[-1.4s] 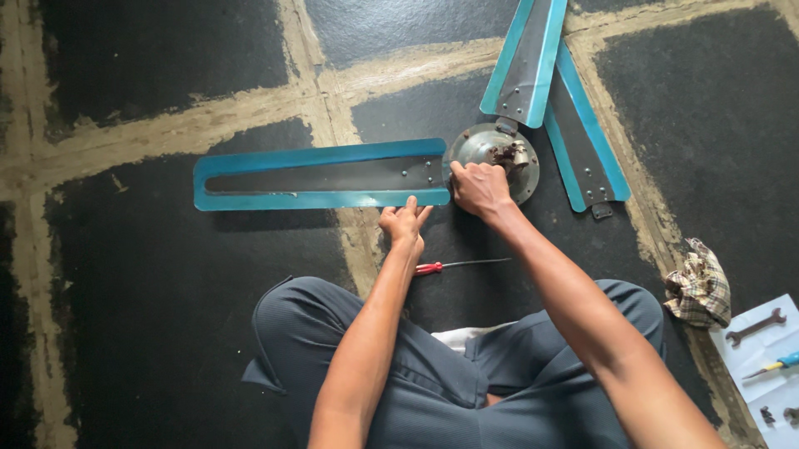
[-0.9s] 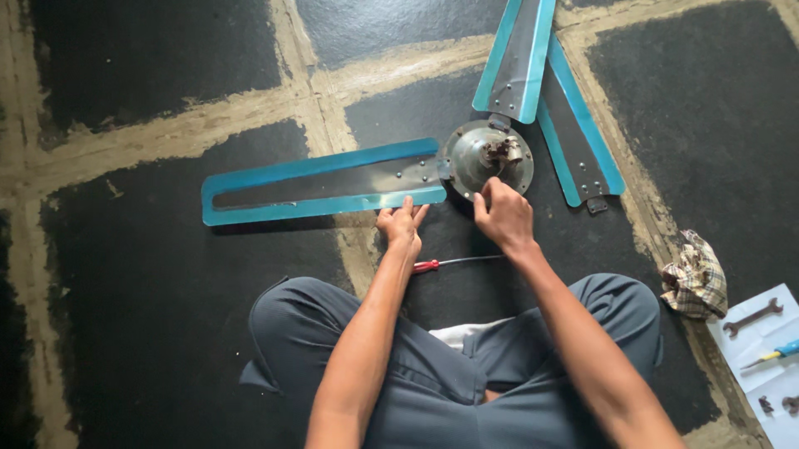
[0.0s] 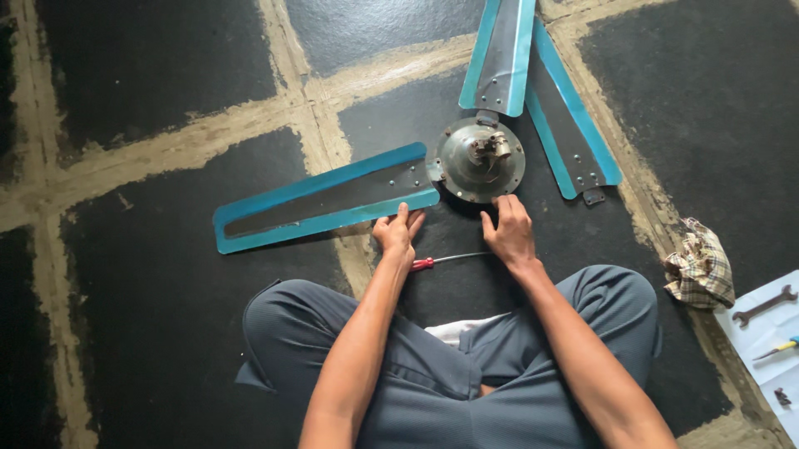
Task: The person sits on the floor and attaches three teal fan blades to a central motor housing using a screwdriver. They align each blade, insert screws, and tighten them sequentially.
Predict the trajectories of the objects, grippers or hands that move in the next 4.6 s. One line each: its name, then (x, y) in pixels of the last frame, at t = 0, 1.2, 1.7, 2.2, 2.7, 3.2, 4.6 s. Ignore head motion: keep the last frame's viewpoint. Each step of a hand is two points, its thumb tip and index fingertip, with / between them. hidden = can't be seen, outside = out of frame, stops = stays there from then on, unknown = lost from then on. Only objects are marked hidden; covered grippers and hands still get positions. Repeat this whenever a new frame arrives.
teal and grey fan blade: (328, 198) (324, 189) (327, 178) stops
red-handled screwdriver: (443, 259) (443, 259) (443, 259) (451, 241) (537, 220) (703, 290) (677, 280)
left hand: (403, 205)/(403, 206) (401, 200)/(401, 201) (431, 232)/(419, 218) (427, 241)/(421, 237) (507, 237)/(510, 227) (675, 304)/(678, 307) (658, 300)/(662, 303)
right hand: (484, 213)/(494, 204) (485, 213)/(492, 205) (493, 220)/(500, 204) (521, 234)/(531, 221) (677, 301)/(691, 293) (757, 381)/(754, 373) (733, 358)/(741, 356)

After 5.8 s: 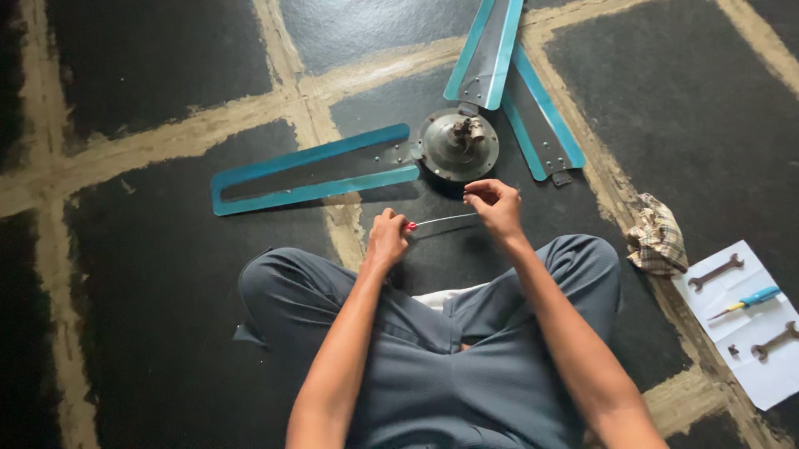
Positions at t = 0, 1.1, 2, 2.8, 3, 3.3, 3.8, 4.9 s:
small metal screw: (467, 200) (421, 123) hidden hidden hidden hidden hidden hidden
left hand: (407, 230)/(406, 227) (378, 178)/(380, 178) stops
right hand: (470, 194)/(467, 187) (427, 119)/(422, 114) (420, 127)/(417, 131) (413, 134)/(419, 131) (417, 138)/(419, 130) (424, 131)/(421, 132) (422, 134)/(418, 127) (405, 116)/(416, 109)

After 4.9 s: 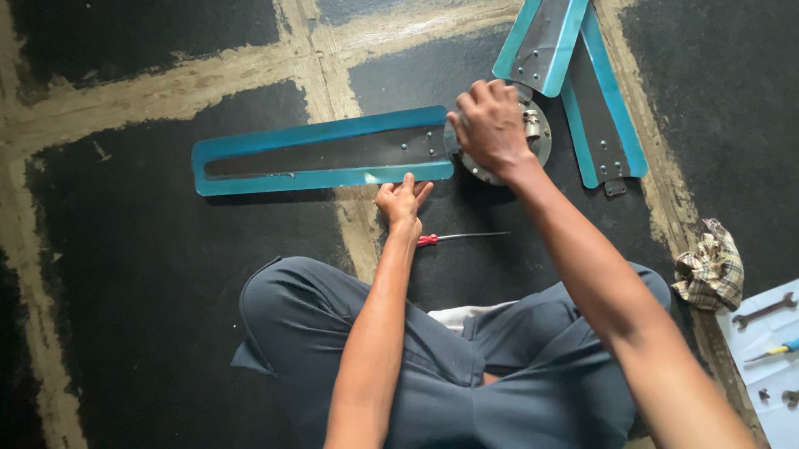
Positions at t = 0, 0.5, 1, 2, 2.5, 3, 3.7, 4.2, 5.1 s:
red-handled screwdriver: (451, 236) (451, 236) (463, 250) (550, 215) (540, 170) (544, 138) (541, 117) (537, 115) (486, 113)
left hand: (409, 176)/(408, 178) (412, 176)/(411, 176) (404, 193)/(400, 196) (481, 211)/(483, 205) (461, 173)/(464, 171) (453, 167)/(454, 163) (438, 165)/(444, 173) (437, 166)/(443, 173) (420, 165)/(426, 168)
right hand: (452, 117)/(465, 109) (469, 264)/(471, 254) (441, 270)/(434, 258) (591, 225)/(610, 211) (565, 172)/(596, 161) (576, 135)/(613, 117) (565, 108)/(603, 85) (559, 107)/(596, 81) (479, 103)/(511, 98)

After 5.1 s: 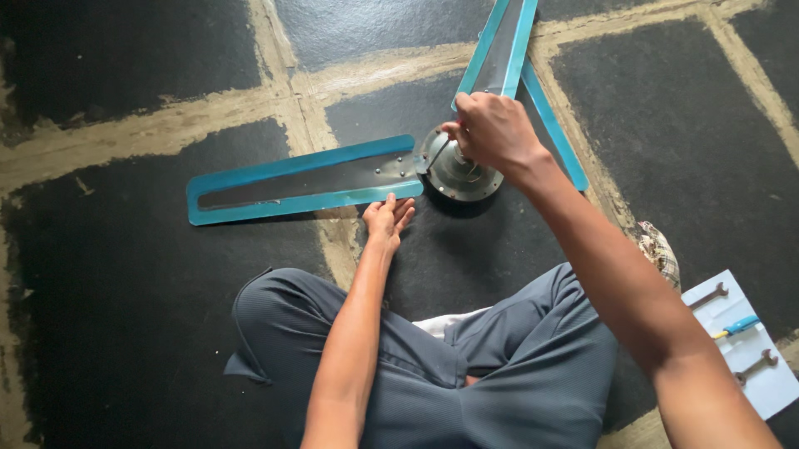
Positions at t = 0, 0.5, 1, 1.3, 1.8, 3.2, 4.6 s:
red-handled screwdriver: (448, 141) (446, 136) (449, 141) (446, 139) (450, 139) (456, 158) (459, 155)
right hand: (444, 128)/(470, 123) (455, 127)/(460, 109) (457, 124)/(466, 112) (443, 125)/(469, 116) (461, 125)/(466, 115) (460, 143)/(474, 132) (470, 143)/(478, 132)

